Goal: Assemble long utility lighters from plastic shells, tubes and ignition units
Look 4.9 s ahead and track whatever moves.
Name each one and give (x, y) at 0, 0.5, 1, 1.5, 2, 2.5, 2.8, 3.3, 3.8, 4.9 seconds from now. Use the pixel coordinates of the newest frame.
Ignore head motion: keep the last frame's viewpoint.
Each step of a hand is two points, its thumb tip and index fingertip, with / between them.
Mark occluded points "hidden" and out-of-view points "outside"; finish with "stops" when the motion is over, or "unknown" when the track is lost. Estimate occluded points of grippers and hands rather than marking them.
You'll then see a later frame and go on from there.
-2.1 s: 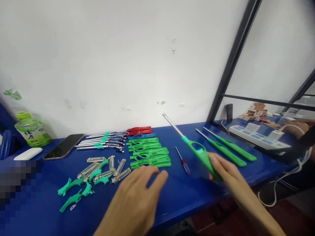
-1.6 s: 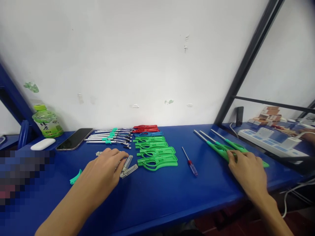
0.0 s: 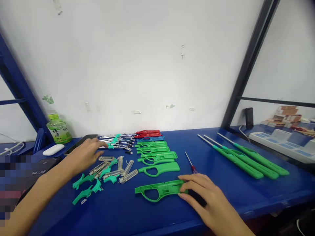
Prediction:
green plastic shell half: (165, 189) (165, 187) (166, 188) (166, 190) (166, 193) (166, 194) (165, 195) (164, 200) stops
metal tube with teal collar and igniter: (111, 147) (110, 147) (112, 149) (109, 155) (135, 196) (130, 198) (130, 204) (126, 209) (126, 207) (123, 209)
left hand: (104, 152)/(105, 150) (108, 150)/(108, 144) (110, 152)/(111, 145) (103, 158)/(103, 155) (127, 200)/(133, 194) (120, 201)/(130, 193) (122, 209)/(127, 205) (119, 208)/(124, 211) (135, 209)/(141, 204) (129, 213)/(143, 202)
right hand: (181, 193)/(180, 194) (182, 192)/(181, 194) (183, 193)/(182, 194) (184, 194)/(182, 196) (184, 198)/(183, 199) (186, 197)/(183, 198) (187, 197)/(183, 199) (187, 201)/(183, 205) stops

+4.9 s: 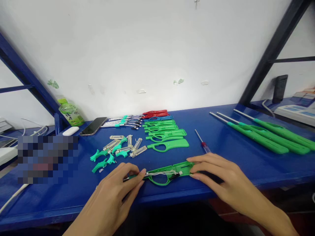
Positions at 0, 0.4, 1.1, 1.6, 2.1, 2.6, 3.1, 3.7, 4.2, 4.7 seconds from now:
metal tube with teal collar and igniter: (133, 177) (133, 176) (133, 177) (133, 177) (132, 178) (129, 180) (129, 180) (130, 181) (131, 180) (128, 182)
teal plastic trigger: (122, 154) (122, 154) (122, 154) (122, 154) (122, 154) (122, 154) (122, 154) (123, 153) (121, 154) (157, 176)
left hand: (140, 180)/(151, 172) (141, 177)/(150, 175) (138, 175)/(145, 180) (141, 175)/(151, 179) (140, 177)/(147, 183) (138, 179)/(148, 173) (136, 183)/(147, 170) (119, 151)/(118, 152) (114, 154)/(115, 154) (146, 176)/(149, 182)
right hand: (195, 174)/(191, 174) (195, 173)/(191, 174) (195, 173)/(191, 175) (195, 173)/(190, 174) (195, 173)/(190, 174) (184, 174)/(180, 168) (176, 174)/(175, 177) stops

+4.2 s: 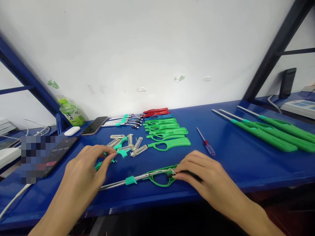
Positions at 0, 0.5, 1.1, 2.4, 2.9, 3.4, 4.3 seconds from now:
teal plastic trigger: (122, 153) (158, 176) (164, 176) (166, 175) stops
left hand: (114, 153)/(115, 154) (147, 176)/(150, 182) (152, 173)/(157, 179) (155, 170)/(159, 178) (151, 170)/(160, 169) (152, 170)/(161, 171) (156, 177)/(162, 172)

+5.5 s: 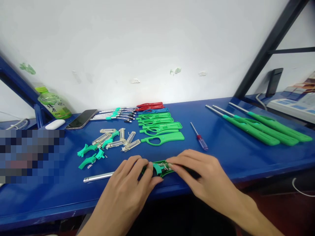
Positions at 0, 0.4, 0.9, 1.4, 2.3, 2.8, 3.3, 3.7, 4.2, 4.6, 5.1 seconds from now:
left hand: (159, 176)/(155, 170) (157, 176)/(155, 170) (156, 177)/(153, 168) (156, 175)/(154, 169) (155, 176)/(154, 169) (155, 176)/(155, 169) (154, 176)/(155, 170) (141, 171)/(158, 166) (145, 169)/(161, 161) (157, 171)/(163, 173) (160, 171)/(164, 173)
right hand: (173, 165)/(165, 164) (168, 164)/(167, 168) (167, 155)/(165, 158) (166, 152)/(162, 154) (167, 159)/(165, 166) (172, 161)/(167, 168) (166, 166)/(159, 166) (170, 173)/(165, 165) (170, 174)/(166, 163) (172, 171)/(167, 162) (171, 172)/(167, 159)

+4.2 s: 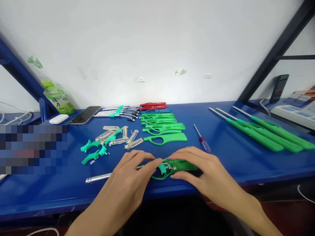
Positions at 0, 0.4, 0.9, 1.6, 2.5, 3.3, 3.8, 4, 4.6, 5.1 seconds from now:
clear plastic gas tank: (134, 144) (134, 144) (134, 144) (134, 144) (134, 144) (134, 144) (134, 149) (133, 150) (135, 134) (134, 148)
small metal valve lever: (93, 162) (93, 162) (93, 162) (93, 162) (93, 162) (93, 162) (91, 163) (92, 162) (106, 156) (120, 149)
left hand: (148, 167)/(164, 161) (161, 170)/(166, 172) (164, 170)/(167, 173) (141, 168)/(147, 164) (146, 166)/(153, 166) (94, 150)/(99, 151) (89, 157)/(92, 159) (90, 159)/(90, 162) (95, 158)/(94, 162) (118, 152)/(121, 152)
right hand: (172, 174)/(169, 163) (174, 171)/(170, 161) (173, 172)/(170, 159) (173, 174)/(164, 164) (173, 174)/(164, 165) (151, 152)/(146, 148) (136, 149)/(137, 145) (138, 146)/(137, 146) (137, 137)/(133, 131) (130, 154)/(130, 148)

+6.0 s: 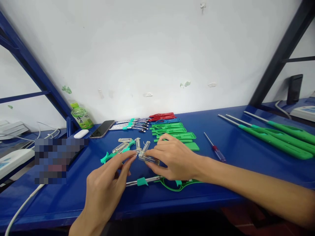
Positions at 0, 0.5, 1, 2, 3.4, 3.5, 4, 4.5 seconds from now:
green plastic shell half: (184, 183) (184, 183) (184, 183) (184, 183) (193, 176) stops
clear plastic gas tank: (150, 159) (150, 160) (151, 154) (146, 162) (197, 162) (199, 163) (195, 162) (194, 165)
small metal valve lever: (137, 154) (137, 154) (136, 155) (136, 161) (189, 160) (192, 160) (189, 163) (187, 166)
left hand: (131, 158)/(135, 154) (130, 157)/(132, 156) (129, 158)/(131, 157) (125, 163)/(126, 183) (179, 170)/(183, 176) (178, 170)/(183, 176) (175, 170)/(183, 169) (178, 171)/(185, 169)
right hand: (146, 164)/(145, 158) (147, 164)/(146, 157) (149, 158)/(147, 153) (148, 170)/(143, 162) (186, 171)/(188, 169) (185, 170)/(187, 169) (198, 160)/(192, 167) (195, 166)/(190, 169)

